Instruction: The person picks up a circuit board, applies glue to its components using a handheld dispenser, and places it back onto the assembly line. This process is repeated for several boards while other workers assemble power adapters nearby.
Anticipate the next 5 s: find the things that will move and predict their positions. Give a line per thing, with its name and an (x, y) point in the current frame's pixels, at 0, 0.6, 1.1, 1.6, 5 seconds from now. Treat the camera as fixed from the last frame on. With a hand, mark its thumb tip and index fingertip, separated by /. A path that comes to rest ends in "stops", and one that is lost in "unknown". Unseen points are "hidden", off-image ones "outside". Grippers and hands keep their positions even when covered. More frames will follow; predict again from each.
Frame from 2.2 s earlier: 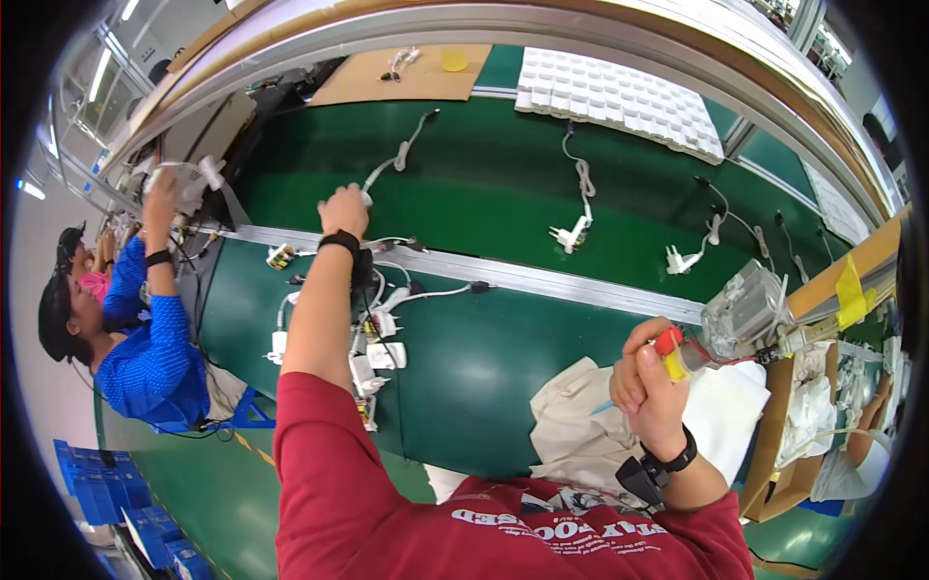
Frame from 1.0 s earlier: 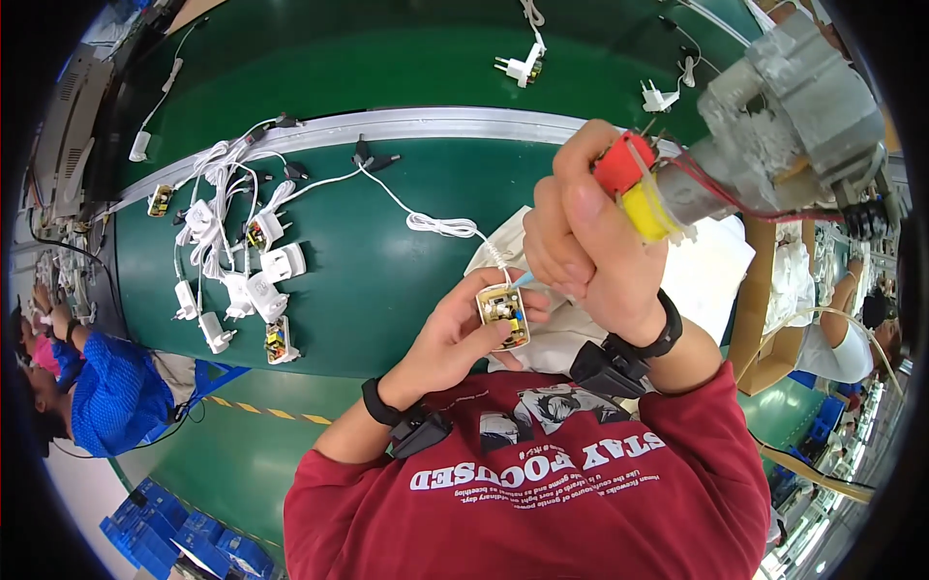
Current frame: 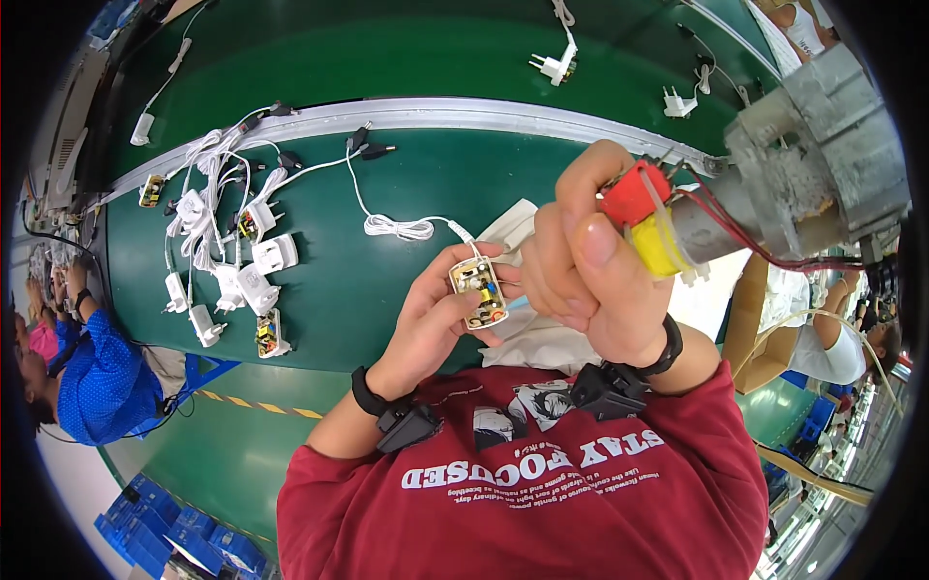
glue dispenser with red switch and blue nozzle: (694, 228) (693, 243) (684, 238) (734, 201) (681, 163)
open white power adapter with cable: (478, 293) (488, 293) (491, 292) outside (619, 81)
left hand: (477, 293)/(495, 247) (468, 281)/(500, 249) (470, 277)/(504, 252) outside unknown
right hand: (596, 228)/(582, 225) (582, 252)/(562, 234) (579, 247)/(531, 203) (667, 182)/(616, 183) (600, 135)/(567, 161)

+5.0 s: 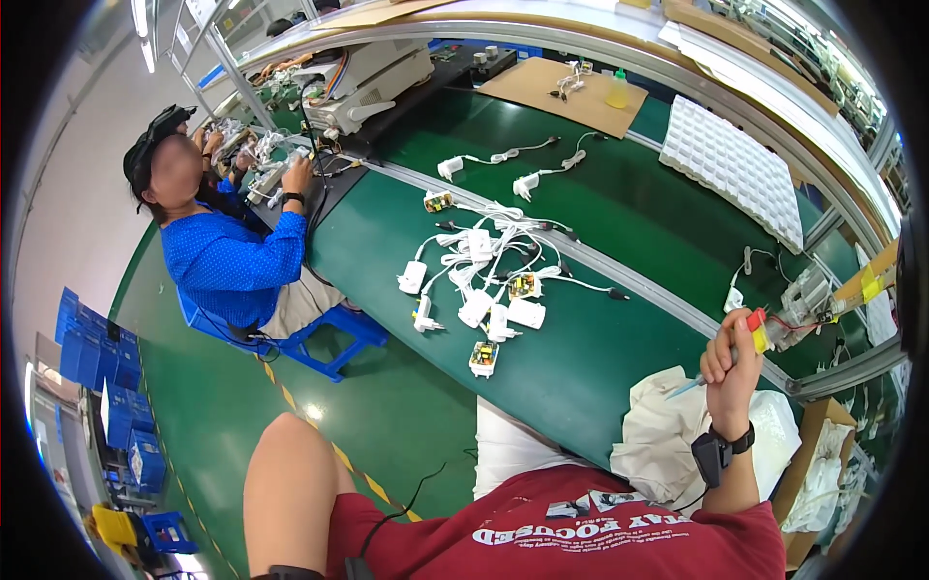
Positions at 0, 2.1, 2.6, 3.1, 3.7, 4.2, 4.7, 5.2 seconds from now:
glue dispenser with red switch and blue nozzle: (769, 331) (767, 347) (774, 342) (761, 341) (773, 296) (769, 312) (775, 318) (770, 325)
open white power adapter with cable: (525, 186) (525, 186) (525, 186) (575, 206) (646, 390) (655, 391) (650, 381) (650, 379)
right hand: (746, 315)/(731, 325) (737, 337)/(726, 344) (745, 334)/(736, 340) (736, 327)/(727, 333) (746, 279)/(735, 286) (738, 297)/(731, 311) (745, 303)/(735, 315) (739, 311)/(730, 322)

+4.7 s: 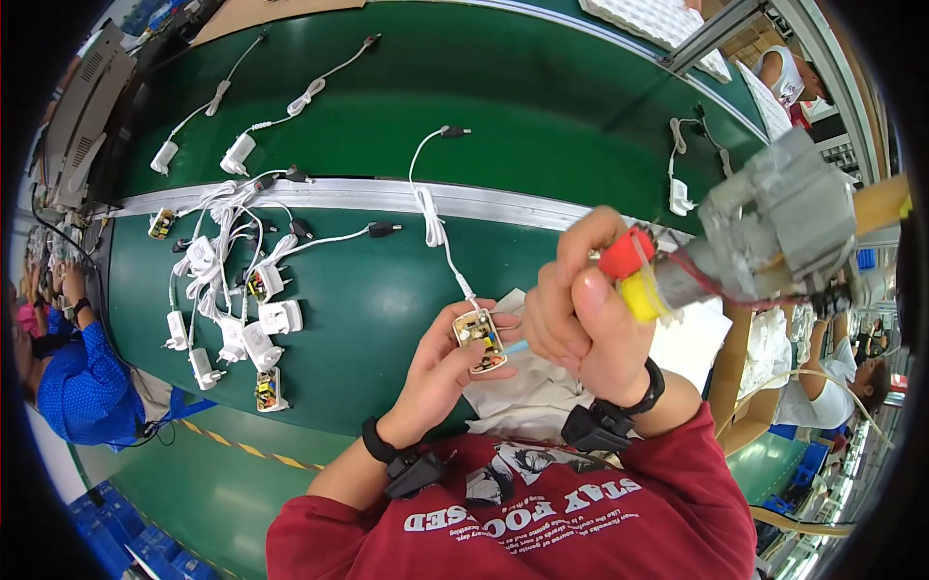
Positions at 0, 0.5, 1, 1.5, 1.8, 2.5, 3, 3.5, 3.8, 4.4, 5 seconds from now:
glue dispenser with red switch and blue nozzle: (671, 283) (660, 302) (642, 329) (672, 307) (703, 316) (692, 283) (717, 281) (636, 258) (638, 280) (647, 278) (644, 300)
open white power adapter with cable: (479, 341) (475, 345) (473, 343) (471, 340) (545, 94) (508, 151) stops
open white power adapter with cable: (237, 154) (237, 154) (237, 154) (237, 154) (237, 154) (298, 137) (402, 229) (470, 365) (481, 364) (484, 365) (473, 347)
right hand: (588, 270)/(575, 274) (573, 297)/(564, 293) (555, 336)/(542, 314) (596, 297)/(554, 270) (635, 300)/(599, 290) (623, 267)/(601, 274) (644, 247)/(621, 254) (553, 236)/(532, 241) (549, 271)/(545, 276) (554, 266)/(553, 274) (545, 302)/(545, 302)

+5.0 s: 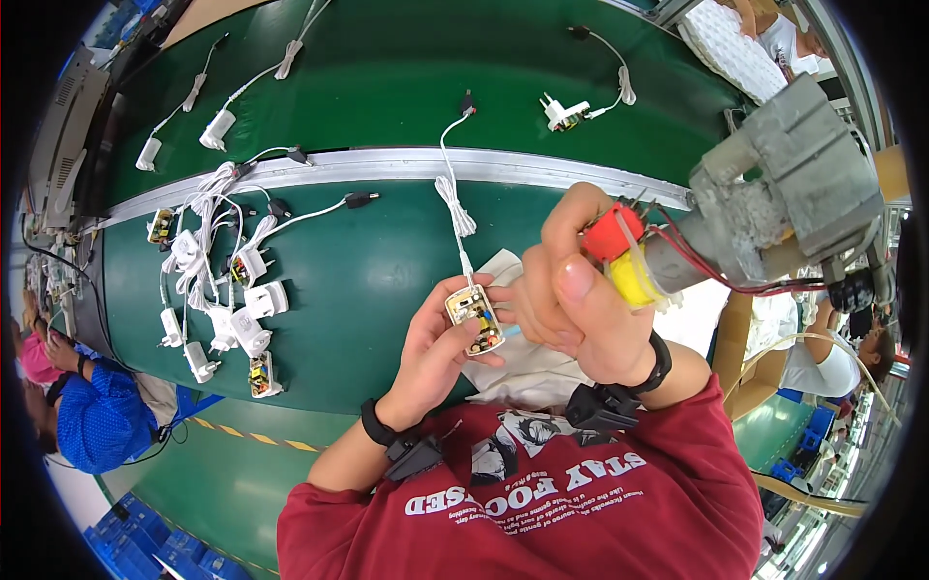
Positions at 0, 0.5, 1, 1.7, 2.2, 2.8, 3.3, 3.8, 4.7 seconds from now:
glue dispenser with red switch and blue nozzle: (668, 262) (644, 269) (649, 242) (611, 212) (597, 198) (652, 169) (616, 163) (611, 165) hidden
open white power adapter with cable: (475, 319) (481, 311) (481, 305) (446, 124) (440, 110) stops
open white power adapter with cable: (218, 129) (218, 129) (218, 129) (218, 129) (274, 123) (417, 376) (435, 327) (467, 305) (465, 255)
left hand: (477, 319)/(486, 278) (463, 305)/(489, 272) (465, 301)/(489, 271) (461, 129)/(457, 106) (290, 121)/(269, 111) (475, 297)/(484, 277) (479, 310)/(486, 271) (481, 312)/(488, 276) (474, 273)/(479, 234)
right hand: (553, 265)/(553, 266) (549, 277)/(545, 262) (566, 250)/(535, 227) (569, 207)/(546, 209) (547, 194)/(529, 201) (574, 149)/(552, 163) (548, 146)/(510, 162) (534, 159)/(506, 167) unknown

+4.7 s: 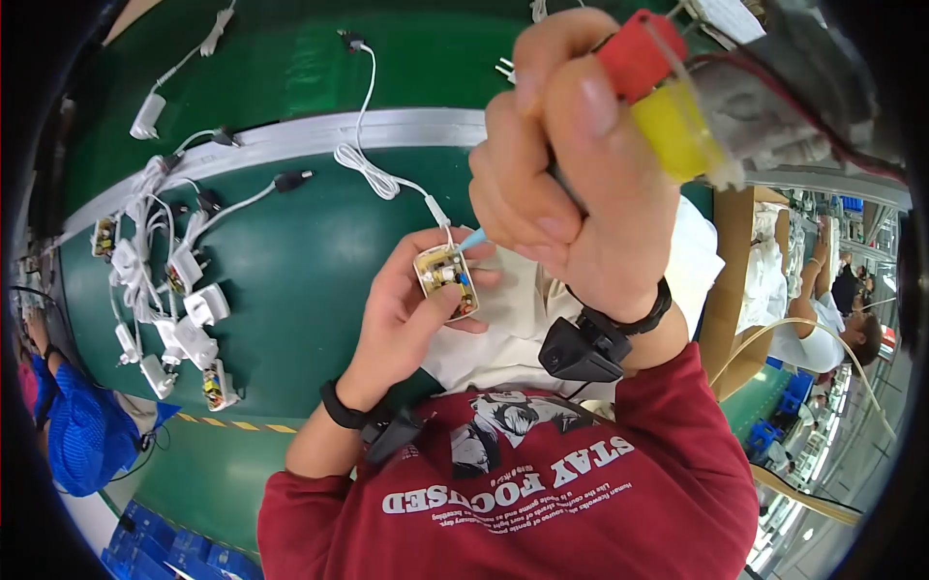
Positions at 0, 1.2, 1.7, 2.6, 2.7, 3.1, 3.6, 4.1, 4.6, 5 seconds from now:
glue dispenser with red switch and blue nozzle: hidden (748, 225) (752, 254) (792, 248) (782, 249) (745, 198) (745, 174) (743, 151) (749, 196) (771, 238)
open white power adapter with cable: (447, 281) (417, 293) (413, 297) (394, 289) (349, 145) (427, 32) (579, 74) stops
open white power adapter with cable: (147, 116) (147, 116) (147, 116) (147, 116) (147, 116) (147, 116) (301, 101) (454, 327) (445, 334) (408, 306)
left hand: (458, 288)/(463, 235) (431, 276)/(447, 223) (423, 273)/(447, 222) (418, 242)/(444, 197) (438, 149)/(447, 110) (462, 58)/(448, 22) (315, 114)/(304, 102) (469, 318)/(473, 265) (472, 328)/(479, 269) (431, 286)/(445, 238)

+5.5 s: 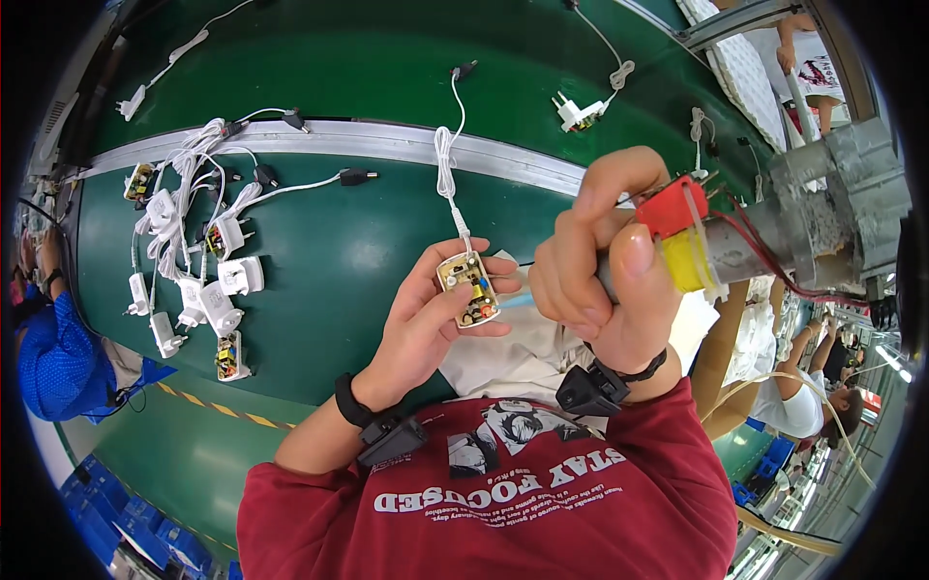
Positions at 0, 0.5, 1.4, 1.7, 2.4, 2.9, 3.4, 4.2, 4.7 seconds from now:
glue dispenser with red switch and blue nozzle: (726, 249) (715, 270) (727, 248) (725, 231) (669, 219) (669, 217) (676, 175) (663, 161) (633, 167)
open white power adapter with cable: (467, 289) (477, 292) (455, 55) (411, 64) stops
open white power adapter with cable: (161, 209) (161, 209) (161, 209) (161, 209) (86, 207) (166, 1) (439, 271) (455, 294) (438, 290)
left hand: (467, 281)/(485, 244) (467, 275)/(497, 242) (500, 95)/(482, 56) (393, 120)/(370, 58) (102, 184)/(89, 186) unknown
right hand: (642, 236)/(603, 218) (638, 263)/(600, 248) (660, 214)/(592, 196) (661, 197)/(602, 189) (592, 192)/(548, 196) (596, 189)/(556, 190) (587, 136)/(551, 147) (580, 124)/(547, 134) (517, 149)/(519, 162)

